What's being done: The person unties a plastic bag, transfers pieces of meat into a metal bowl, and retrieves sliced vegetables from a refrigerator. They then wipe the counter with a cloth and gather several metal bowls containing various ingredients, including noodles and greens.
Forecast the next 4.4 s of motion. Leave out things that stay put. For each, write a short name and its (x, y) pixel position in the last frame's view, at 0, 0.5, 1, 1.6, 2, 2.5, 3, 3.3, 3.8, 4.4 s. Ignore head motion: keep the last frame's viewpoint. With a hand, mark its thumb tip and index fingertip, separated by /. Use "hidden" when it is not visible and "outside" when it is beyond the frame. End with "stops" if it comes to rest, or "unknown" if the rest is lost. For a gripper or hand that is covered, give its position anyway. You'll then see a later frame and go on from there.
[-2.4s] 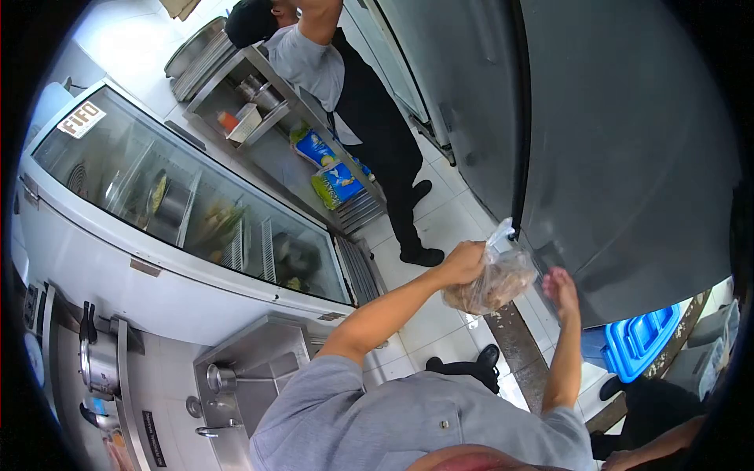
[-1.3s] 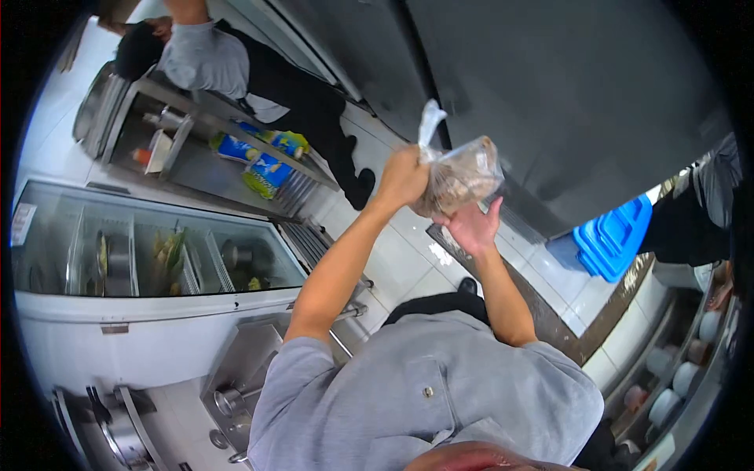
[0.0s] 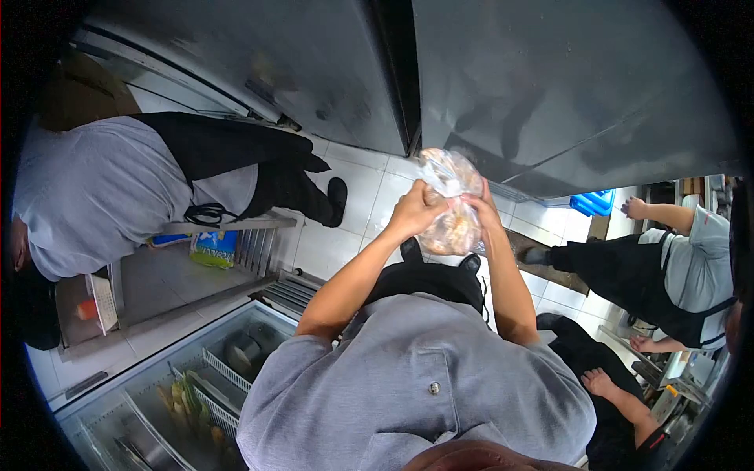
clear plastic bag of meat: (449, 205) (453, 220) (456, 233) (395, 179) (354, 152) (340, 99) hidden hidden hidden hidden
grey steel refrigerator door: (289, 59) (289, 59) (327, 82) (216, 142) (221, 187) (227, 168) (278, 90) (359, 86) hidden hidden

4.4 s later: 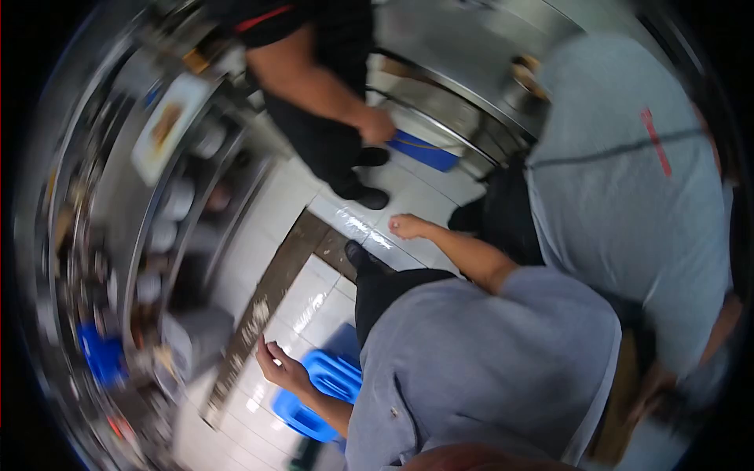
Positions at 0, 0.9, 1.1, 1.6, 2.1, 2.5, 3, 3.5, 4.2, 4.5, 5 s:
metal pot of cooked chicken: (527, 78) (527, 84) (535, 94) (463, 161) (275, 207) (152, 144) (115, 198) (114, 202) (119, 206) (124, 204) (113, 253)
large cooked chicken piece: (165, 125) (165, 125) (165, 125) (165, 125) (161, 125) (111, 181) (123, 207) (97, 291) stops
smaller cooked chicken piece: hidden hidden hidden (180, 111) (180, 111) (180, 111) (180, 111) (166, 117) (135, 201) (103, 293) (103, 293)
left hand: (269, 343)/(261, 336) (243, 200)/(237, 196) (224, 204)/(219, 199) (164, 217)/(160, 213) (160, 134)/(160, 121) (103, 175)/(104, 173) (100, 199)/(101, 194) (112, 200)/(109, 199) (109, 224)/(114, 226) (115, 228)/(117, 230) (109, 276)/(111, 276)
right hand: (390, 231)/(390, 231) (537, 95)/(537, 101) (536, 111)/(536, 108) (487, 186)/(480, 182) (295, 215)/(302, 208) (171, 136)/(171, 129) (124, 186)/(123, 185) (171, 123)/(168, 109) (106, 208)/(102, 205) (119, 184)/(122, 183) (109, 233)/(107, 234)

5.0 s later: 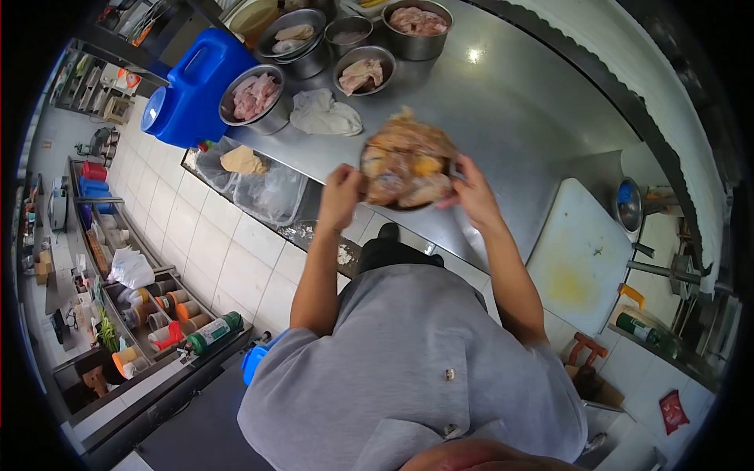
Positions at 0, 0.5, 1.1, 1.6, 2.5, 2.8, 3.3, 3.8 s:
metal pot of cooked chicken: (408, 167) (291, 156) (314, 112) (317, 102) stops
white wiping cloth: (324, 114) (314, 101) (523, 80) (458, 57) (561, 196) (547, 217) (547, 217) (535, 207)
left hand: (360, 173)/(361, 179) (270, 185)/(273, 180) (293, 140)/(294, 143) (289, 140)/(296, 142) (433, 157)/(429, 162) (455, 208)/(452, 208) (502, 245)/(496, 240) (473, 251)/(469, 246)
right hand: (453, 180)/(447, 157) (318, 123)/(305, 114) (511, 83)/(528, 77) (462, 68)/(457, 54) (541, 212)/(547, 202) (598, 246)/(598, 246) (617, 238)/(620, 238) (520, 213)/(528, 191)

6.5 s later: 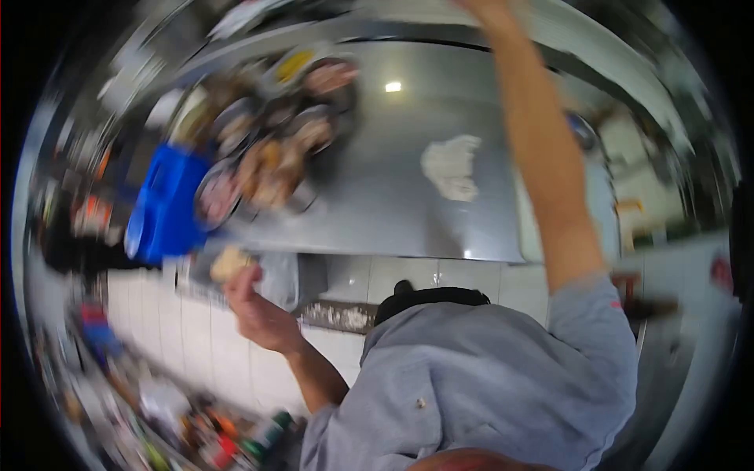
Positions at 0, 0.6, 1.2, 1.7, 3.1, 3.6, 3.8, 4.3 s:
left hand: (281, 280)/(288, 249) (543, 272)/(540, 276) (498, 444)/(496, 440) outside outside outside outside outside
right hand: outside (524, 372)/(528, 368) outside outside outside outside outside outside

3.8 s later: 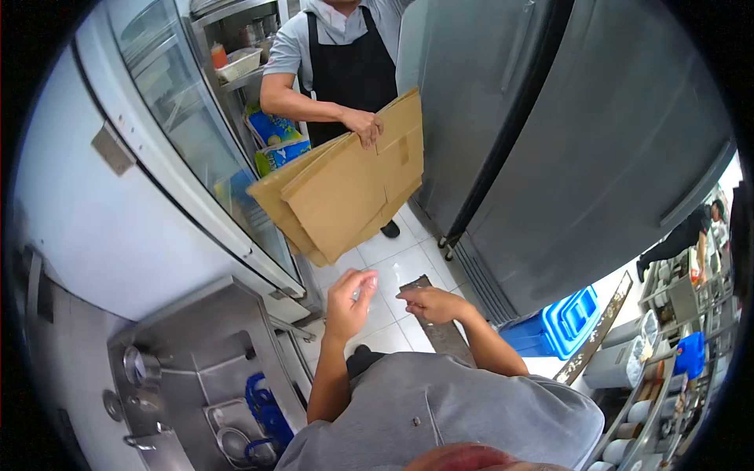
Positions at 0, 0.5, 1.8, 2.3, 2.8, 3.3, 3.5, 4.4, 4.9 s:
left hand: (374, 281)/(375, 276) (400, 390)/(398, 381) (344, 337)/(341, 325) (390, 308)/(391, 299) (429, 254)/(428, 248) (458, 244)/(461, 241) (441, 237)/(445, 233) (363, 163)/(360, 162) (324, 147)/(318, 153)
right hand: (409, 311)/(399, 298) (421, 383)/(410, 372) (385, 372)/(383, 360) (438, 344)/(438, 339) (484, 303)/(483, 300) (476, 317)/(477, 319) (467, 302)/(468, 305) (419, 161)/(421, 162) (404, 45)/(408, 41)

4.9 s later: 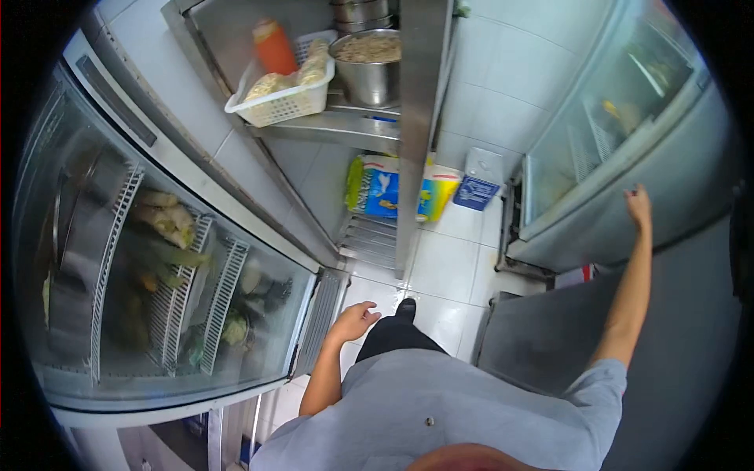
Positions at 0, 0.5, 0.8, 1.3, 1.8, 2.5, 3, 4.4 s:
glass refrigerator door: (601, 118) (605, 123) (608, 138) (526, 52) (536, 45) stops
metal bowl of sliced carrots: hidden hidden hidden (646, 146) (646, 146) (659, 144) (647, 156) (609, 149)
plastic bag of noodles: hidden hidden hidden (636, 118) (636, 118) (636, 118) (636, 118) (645, 141)
left hand: (381, 314)/(375, 304) (482, 223)/(479, 215) (542, 197)/(542, 183) (531, 127)/(508, 109) (571, 107)/(576, 97) (567, 116)/(569, 112) (599, 125)/(601, 121) (651, 117)/(653, 113)
right hand: (625, 191)/(633, 185) (627, 165)/(632, 171) (625, 166)/(626, 167) (583, 168)/(589, 147) (627, 145)/(646, 147) (648, 141)/(656, 148) (625, 151)/(645, 166) (589, 142)/(606, 146)

